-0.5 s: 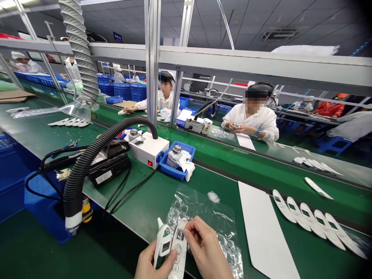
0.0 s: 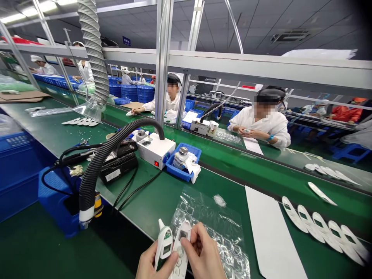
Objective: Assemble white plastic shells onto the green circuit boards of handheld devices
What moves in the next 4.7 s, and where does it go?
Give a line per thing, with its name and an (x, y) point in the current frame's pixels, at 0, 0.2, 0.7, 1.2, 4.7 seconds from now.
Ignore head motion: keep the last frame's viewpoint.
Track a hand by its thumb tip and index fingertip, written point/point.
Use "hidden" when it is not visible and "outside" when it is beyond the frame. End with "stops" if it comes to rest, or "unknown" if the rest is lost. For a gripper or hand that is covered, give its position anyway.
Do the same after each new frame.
white plastic front shell: (181, 248) (169, 248) (83, 255) (89, 254) hidden
right hand: (182, 236)/(193, 245) (167, 244)/(171, 241) (92, 230)/(82, 252) (94, 232)/(83, 254) outside

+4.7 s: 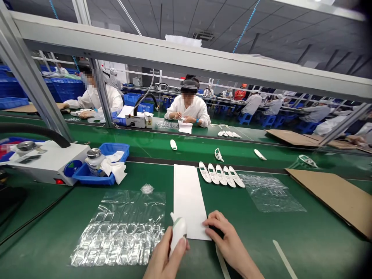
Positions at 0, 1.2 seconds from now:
right hand: (206, 226)/(203, 228) (178, 227)/(180, 241)

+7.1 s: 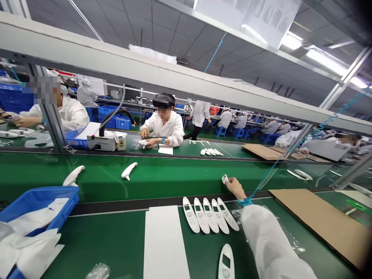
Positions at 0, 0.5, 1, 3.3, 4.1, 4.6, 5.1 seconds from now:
white thermometer body with green circuit board: (226, 180) outside hidden hidden hidden hidden hidden
white plastic front shell: (226, 263) (226, 263) (226, 263) outside outside outside outside
right hand: (225, 180)/(228, 180) (195, 275)/(182, 275) unknown

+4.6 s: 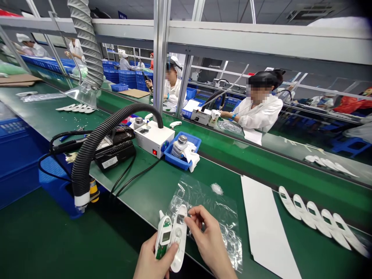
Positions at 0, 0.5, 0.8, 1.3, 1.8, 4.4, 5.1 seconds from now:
white thermometer body with green circuit board: (164, 237) (114, 237) (85, 237) (45, 254) (53, 246) hidden hidden
white plastic front shell: (179, 237) (167, 238) (150, 235) (21, 257) (27, 252) hidden hidden
small clear plastic display lens: (181, 219) (171, 218) (154, 218) (65, 229) (72, 225) hidden hidden
right hand: (186, 216)/(188, 222) (165, 226)/(167, 225) (152, 227)/(149, 220) (75, 217)/(67, 241) (79, 216)/(70, 238) unknown

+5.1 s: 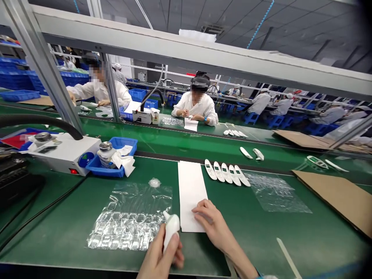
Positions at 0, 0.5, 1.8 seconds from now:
white thermometer body with green circuit board: hidden (180, 222) (161, 245)
white plastic front shell: hidden (187, 224) (166, 242)
right hand: (195, 216)/(190, 217) (197, 213)/(194, 214) (172, 223)/(174, 235)

